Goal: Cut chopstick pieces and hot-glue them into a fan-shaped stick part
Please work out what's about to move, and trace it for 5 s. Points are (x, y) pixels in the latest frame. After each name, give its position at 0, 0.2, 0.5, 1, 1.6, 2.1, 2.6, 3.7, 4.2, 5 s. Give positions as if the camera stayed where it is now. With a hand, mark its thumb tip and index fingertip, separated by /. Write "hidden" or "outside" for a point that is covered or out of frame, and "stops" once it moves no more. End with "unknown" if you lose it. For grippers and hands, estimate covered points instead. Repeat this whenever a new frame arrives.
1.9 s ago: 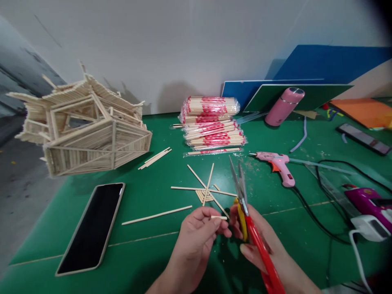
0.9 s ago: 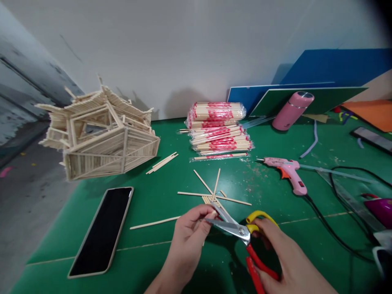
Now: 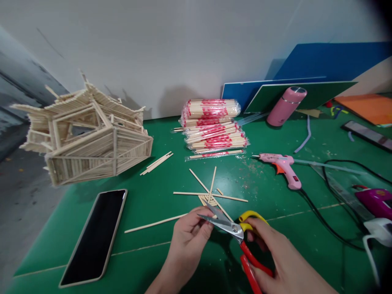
red and yellow scissors: (239, 232) (239, 232) (240, 233) (240, 234) (241, 236) (241, 237) (241, 236) (246, 238) stops
short cut chopstick piece: (212, 217) (212, 217) (212, 218) (210, 222) (210, 223) (209, 223) (208, 221) (209, 225) (208, 221) (207, 225)
left hand: (215, 221)/(217, 219) (213, 221)/(217, 220) (214, 221)/(218, 221) (214, 225)/(220, 224) (214, 224)/(224, 223) (214, 224)/(225, 223) (217, 222)/(224, 227) (219, 224)/(231, 228) (216, 222)/(224, 224) (220, 223)/(229, 228)
right hand: (251, 260)/(241, 225) (249, 260)/(241, 223) (248, 259)/(241, 223) (251, 262)/(242, 224) (250, 266)/(242, 236) (251, 268)/(241, 237) (246, 258)/(240, 236) (247, 264)/(248, 243) (244, 261)/(244, 236) (244, 253)/(245, 240)

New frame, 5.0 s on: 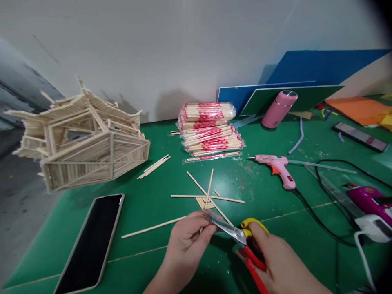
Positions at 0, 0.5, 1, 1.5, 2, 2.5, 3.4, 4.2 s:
red and yellow scissors: (243, 237) (243, 228) (244, 232) (245, 235) (245, 238) (248, 232) (245, 236) (262, 196)
short cut chopstick piece: (205, 227) (211, 211) (209, 221) (206, 225) (207, 227) (213, 221) (208, 227) (227, 273)
left hand: (216, 224)/(226, 229) (215, 214)/(218, 220) (216, 221)/(220, 224) (215, 225)/(220, 231) (219, 225)/(222, 241) (219, 220)/(221, 227) (217, 225)/(222, 234) (227, 251)/(229, 257)
right hand: (242, 254)/(243, 241) (243, 251)/(242, 223) (244, 258)/(244, 230) (244, 266)/(247, 239) (240, 257)/(244, 241) (248, 256)/(247, 226) (244, 264)/(245, 238) (264, 211)/(267, 202)

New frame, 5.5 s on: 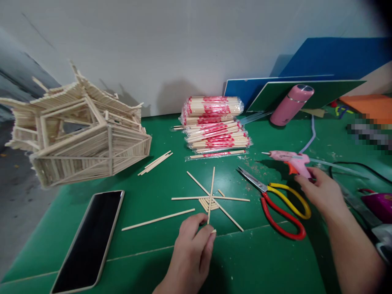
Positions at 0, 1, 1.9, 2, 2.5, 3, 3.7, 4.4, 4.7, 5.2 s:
pink hot glue gun: (295, 160) (253, 193) (244, 210) (243, 209) (239, 206) (237, 204) (238, 205) (239, 204) (240, 204) (242, 204)
short cut chopstick piece: (213, 232) (200, 222) (218, 232) stops
left hand: (210, 236)/(217, 232) (196, 229)/(204, 222) (217, 236)/(221, 233) stops
right hand: (294, 176)/(297, 172) (270, 220)/(258, 208) (266, 247)/(254, 228) (264, 246)/(252, 228) (261, 243)/(249, 222) (261, 242)/(250, 220) (261, 240)/(252, 221) (260, 240)/(250, 219) (262, 240)/(250, 220) (264, 241)/(254, 222)

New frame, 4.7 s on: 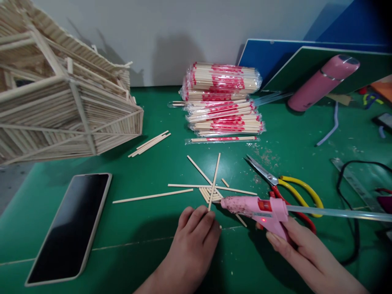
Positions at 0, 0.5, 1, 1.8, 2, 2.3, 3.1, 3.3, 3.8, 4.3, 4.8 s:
pink hot glue gun: (263, 209) (266, 209) (271, 210) (274, 212) (275, 213) (276, 215) (273, 220) stops
right hand: (270, 239)/(257, 215) (273, 240)/(261, 219) (275, 241)/(266, 224) (284, 247)/(274, 228) (283, 247)/(274, 226) (281, 251)/(270, 222) (287, 253)/(271, 226) (284, 253)/(270, 225) (284, 251)/(272, 223) (283, 251)/(273, 228) (285, 253)/(275, 229)

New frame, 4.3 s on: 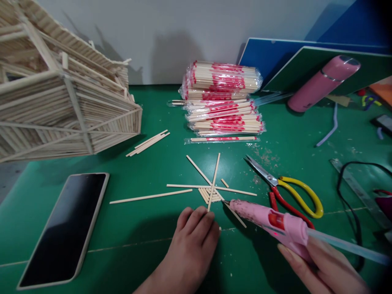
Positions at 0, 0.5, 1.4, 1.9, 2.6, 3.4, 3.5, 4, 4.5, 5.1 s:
pink hot glue gun: (276, 220) (276, 221) (273, 220) (277, 220) (274, 217) (275, 216) (277, 216) (297, 190) (302, 155) (300, 160)
short cut chopstick piece: (220, 229) (220, 229) (220, 229) (220, 229) (220, 229) (220, 228) (219, 228) (218, 227) (221, 218) (219, 209)
left hand: (217, 235)/(221, 229) (217, 234)/(221, 229) (217, 234)/(221, 229) (218, 234)/(221, 229) (216, 234)/(221, 229) (217, 234)/(220, 229) (217, 235)/(220, 229) (216, 231)/(221, 226) (216, 220)/(222, 218) (214, 209)/(216, 213)
right hand: (284, 253)/(273, 230) (285, 256)/(275, 231) (284, 254)/(275, 234) (285, 256)/(278, 234) (280, 253)/(269, 226) (281, 251)/(272, 233) (281, 251)/(273, 233) (292, 221)/(288, 206) (304, 170)/(307, 164) (242, 214)/(233, 202)

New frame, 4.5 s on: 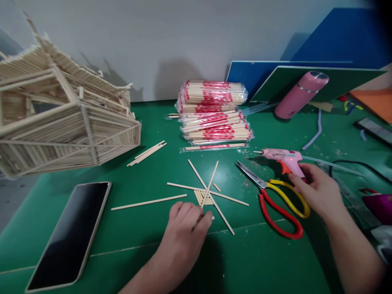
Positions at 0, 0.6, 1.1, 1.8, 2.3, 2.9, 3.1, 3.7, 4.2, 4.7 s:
short cut chopstick piece: (212, 218) (211, 211) (210, 206) (208, 206) (208, 204) stops
left hand: (206, 220)/(213, 219) (206, 211)/(208, 215) (206, 210)/(203, 212) (201, 211)/(202, 212) (201, 210)/(202, 212) (203, 209)/(202, 204) (205, 206)/(206, 199) (207, 202)/(211, 195) stops
right hand: (290, 172)/(294, 166) (231, 214)/(223, 203) (228, 213)/(220, 202) (213, 208)/(213, 197) (212, 205)/(214, 194) (214, 207)/(213, 195) (217, 208)/(216, 198) (228, 202)/(223, 188) (229, 198)/(220, 188) (217, 193)/(206, 188)

